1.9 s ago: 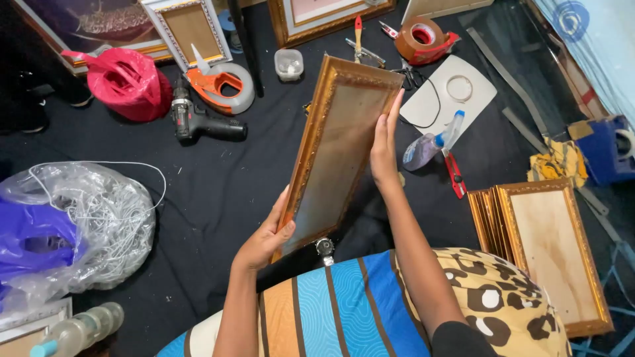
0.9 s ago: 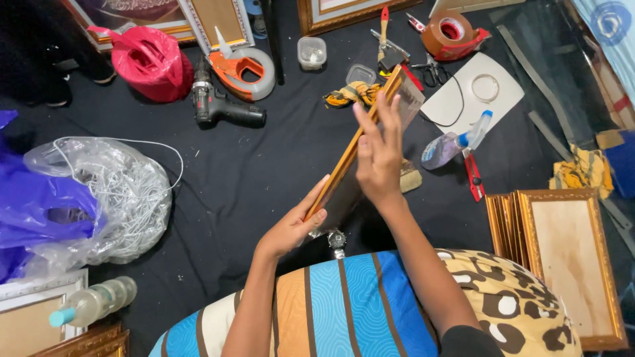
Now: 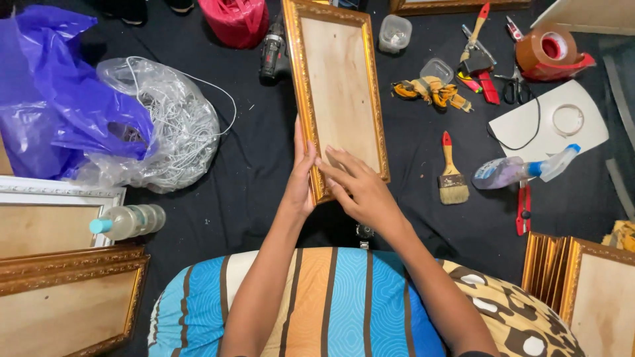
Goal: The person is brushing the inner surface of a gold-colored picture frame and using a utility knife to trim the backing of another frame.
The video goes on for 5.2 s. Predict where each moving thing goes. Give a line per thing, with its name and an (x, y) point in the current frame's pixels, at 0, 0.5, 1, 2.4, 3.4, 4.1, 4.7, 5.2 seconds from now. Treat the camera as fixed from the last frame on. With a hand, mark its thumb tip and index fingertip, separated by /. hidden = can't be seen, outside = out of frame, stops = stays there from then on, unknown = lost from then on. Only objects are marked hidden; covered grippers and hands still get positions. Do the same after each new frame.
gold picture frame with pale backing: (337, 97) (300, 98) (327, 90) (482, 154) (445, 131) (393, 153) (391, 296) (390, 323)
left hand: (311, 136)/(298, 114) (270, 129)/(259, 114) (301, 133)/(284, 110) (405, 225)/(423, 191) (373, 206)/(404, 191) (276, 142)/(278, 127) (287, 294)/(288, 257) (286, 318)/(291, 276)
right hand: (329, 183)/(314, 165) (330, 178)/(329, 157) (313, 204)/(333, 142) (492, 117)/(471, 121) (452, 120)/(421, 105) (555, 130)/(515, 96) (489, 253)/(506, 225) (360, 303)/(359, 275)

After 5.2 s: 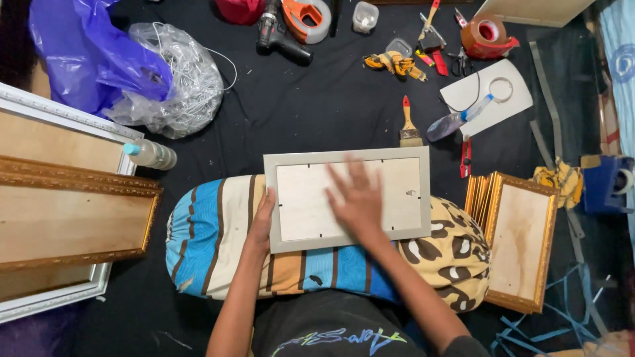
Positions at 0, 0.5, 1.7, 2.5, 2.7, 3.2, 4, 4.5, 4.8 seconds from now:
gold picture frame with pale backing: (347, 198) (342, 204) (338, 207) (331, 204) (343, 199) (334, 206) (339, 203) stops
left hand: (276, 185)/(280, 173) (252, 199)/(265, 187) (253, 197)/(270, 191) (254, 196)/(264, 188) (267, 184)/(277, 178) (268, 194)/(276, 186) stops
right hand: (328, 190)/(327, 165) (265, 211)/(251, 192) (267, 239)/(259, 213) (372, 171)/(378, 151) (335, 170)/(340, 144) (386, 165)/(395, 141) (264, 192)/(259, 166) (326, 245)/(316, 225) (318, 226)/(314, 205)

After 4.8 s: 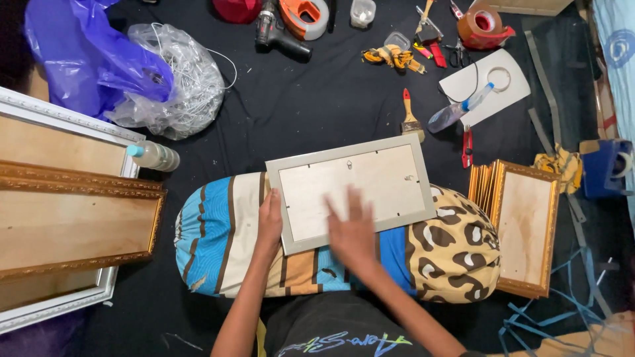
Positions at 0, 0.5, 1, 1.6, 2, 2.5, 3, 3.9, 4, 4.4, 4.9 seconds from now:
gold picture frame with pale backing: (350, 192) (351, 193) (322, 204) (293, 205) (295, 200) (331, 198) (335, 200) (340, 209) (341, 209) stops
red utility knife with black knob: (466, 147) (466, 147) (466, 147) (465, 144) (449, 146) (443, 163) (389, 198) (306, 230) stops
left hand: (275, 189)/(282, 184) (287, 187)/(285, 177) (268, 211)/(258, 203) (238, 216)/(225, 208) (238, 213)/(222, 207) (280, 207)/(265, 199) (291, 222)/(264, 195) (273, 215)/(283, 205) (273, 216)/(281, 198) (276, 217)/(285, 204) (280, 218)/(286, 198)
right hand: (329, 218)/(324, 197) (357, 180)/(365, 159) (412, 177)/(412, 168) (458, 151)/(467, 154) (441, 160)/(441, 162) (444, 181)/(421, 186) (402, 202)/(377, 220) (320, 248)/(311, 213) (320, 249)/(310, 212) (318, 252)/(309, 216) (319, 254)/(309, 219)

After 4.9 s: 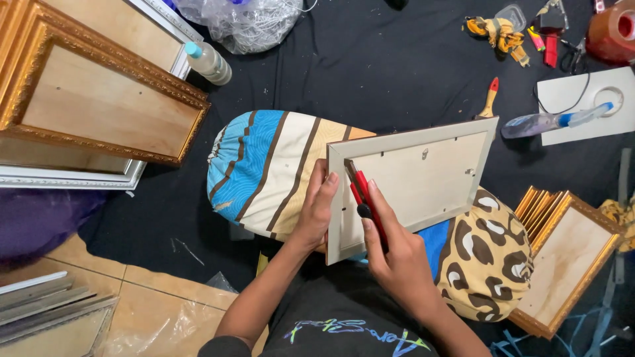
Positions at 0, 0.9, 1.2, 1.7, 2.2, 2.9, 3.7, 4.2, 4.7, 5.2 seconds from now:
gold picture frame with pale backing: (410, 186) (411, 184) (408, 181) (404, 168) (393, 158) (395, 159) (403, 165) (403, 177) (403, 172) (410, 171)
red utility knife with black knob: (363, 200) (363, 226) (364, 228) (486, 212) (500, 179) (467, 154) (366, 136) (360, 161) (384, 152) (379, 147)
left hand: (337, 174)/(344, 154) (335, 168)/(329, 148) (334, 163)/(319, 148) (327, 133)/(333, 116) (333, 118)/(322, 99) (334, 121)/(324, 104) (314, 136)/(323, 124) (321, 151)/(326, 135) (321, 133)/(338, 136) (332, 135)/(330, 126)
right hand: (367, 226)/(369, 186) (368, 257)/(369, 211) (370, 261)/(371, 217) (484, 225)/(476, 216) (492, 183)/(491, 178) (464, 155)/(459, 159) (367, 150)/(368, 129) (355, 176)/(357, 136) (380, 167)/(380, 134) (388, 161)/(372, 138)

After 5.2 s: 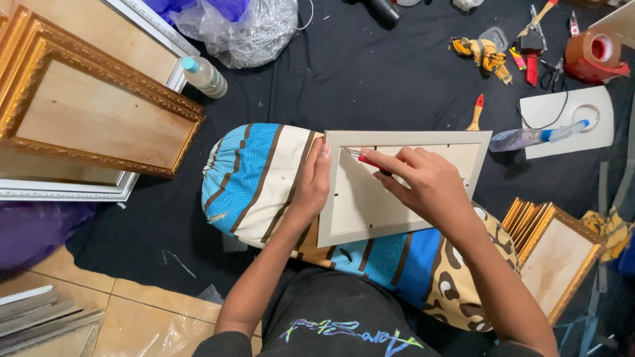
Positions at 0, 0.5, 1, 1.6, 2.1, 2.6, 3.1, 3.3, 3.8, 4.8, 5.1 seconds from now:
gold picture frame with pale backing: (401, 184) (403, 186) (404, 185) (394, 177) (387, 176) (388, 178) (393, 179) (392, 180) (393, 178) stops
red utility knife with black knob: (371, 162) (377, 160) (387, 157) (505, 155) (421, 171) (372, 172) (352, 171) (351, 175) (352, 191) stops
left hand: (327, 149)/(324, 140) (324, 154)/(330, 144) (321, 151)/(335, 149) (335, 139)/(334, 125) (342, 149)/(322, 126) (324, 148)/(315, 134) (333, 157)/(328, 142) (334, 155)/(330, 143) (334, 152)/(332, 140) (325, 138)/(313, 132) (325, 141)/(322, 124)
right hand: (380, 174)/(365, 153) (384, 169)/(366, 153) (398, 168)/(379, 149) (507, 155)/(500, 158) (413, 182)/(418, 169) (369, 184)/(372, 153) (352, 188)/(353, 156) (352, 193)/(353, 161) (353, 210)/(354, 178) (374, 198)/(357, 186) (370, 194)/(352, 183)

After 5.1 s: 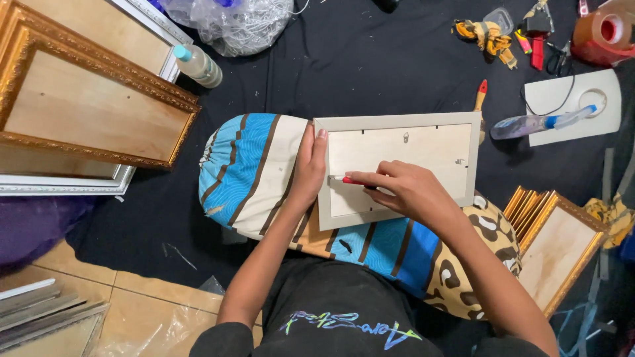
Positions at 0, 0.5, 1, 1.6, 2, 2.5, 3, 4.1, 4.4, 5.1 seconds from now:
red utility knife with black knob: (355, 181) (360, 181) (368, 181) (363, 179) (368, 181) (372, 180) (382, 176) (354, 167) (352, 172) (357, 202)
left hand: (323, 132)/(320, 114) (325, 131)/(333, 123) (328, 128)/(331, 111) (343, 134)/(338, 115) (343, 134)/(338, 113) (345, 134)/(338, 114) (345, 133)/(340, 114) (344, 140)/(336, 142) (336, 143)/(330, 145) (337, 137)/(336, 129)
right hand: (369, 186)/(351, 175) (375, 190)/(357, 176) (381, 192)/(365, 174) (378, 190)/(361, 174) (381, 192)/(364, 175) (386, 190)/(369, 175) (388, 188)/(375, 166) (359, 190)/(356, 155) (355, 196)/(352, 161) (361, 231)/(360, 195)

